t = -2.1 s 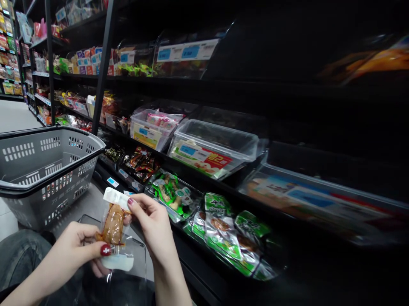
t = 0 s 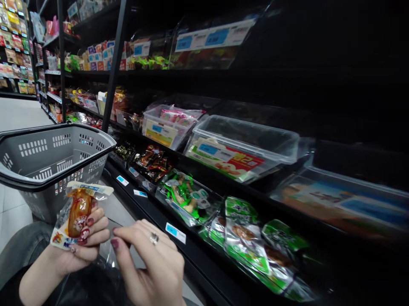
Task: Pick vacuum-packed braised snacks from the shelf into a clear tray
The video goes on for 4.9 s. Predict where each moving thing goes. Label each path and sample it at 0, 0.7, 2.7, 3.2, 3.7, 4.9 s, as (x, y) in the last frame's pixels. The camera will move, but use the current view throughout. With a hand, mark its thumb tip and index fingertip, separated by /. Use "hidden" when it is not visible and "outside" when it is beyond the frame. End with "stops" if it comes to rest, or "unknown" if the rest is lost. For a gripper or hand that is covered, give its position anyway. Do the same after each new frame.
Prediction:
vacuum-packed brown braised snack: (79, 214) (115, 211) hidden hidden hidden hidden
clear acrylic tray with price label: (99, 276) (99, 276) hidden hidden hidden outside
left hand: (96, 205)/(84, 222) (100, 206)/(109, 202) unknown
right hand: (115, 235)/(109, 241) (127, 203)/(124, 208) unknown

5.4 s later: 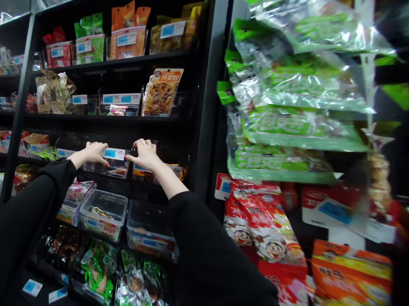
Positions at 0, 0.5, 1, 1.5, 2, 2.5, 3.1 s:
left hand: (109, 163)/(108, 150) (109, 164)/(105, 153) (109, 162)/(105, 154) (110, 161)/(108, 154) (108, 163)/(106, 157) (113, 170)/(115, 154) (113, 174)/(117, 156)
right hand: (127, 155)/(131, 146) (120, 163)/(122, 154) (121, 163)/(121, 156) (121, 163)/(123, 155) (119, 163)/(122, 157) (157, 171)/(158, 166) (156, 166)/(157, 163)

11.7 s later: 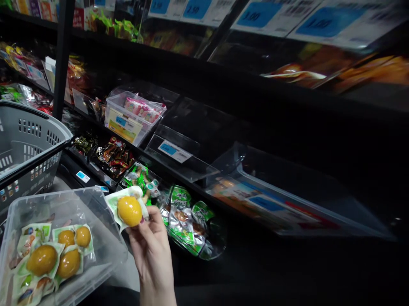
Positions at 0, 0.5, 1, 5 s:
vacuum-packed braised egg: (129, 210) (133, 206) (43, 143) hidden
right hand: (137, 215)/(142, 214) (140, 208)/(145, 207) (48, 141)/(52, 141) (117, 210)/(118, 216)

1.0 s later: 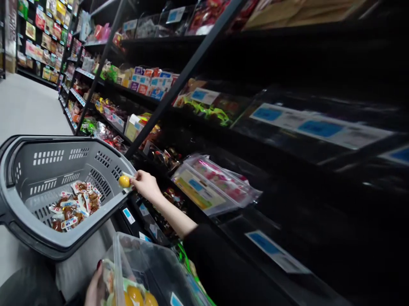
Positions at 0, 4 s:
right hand: (129, 180)/(133, 182) (197, 297)/(192, 303)

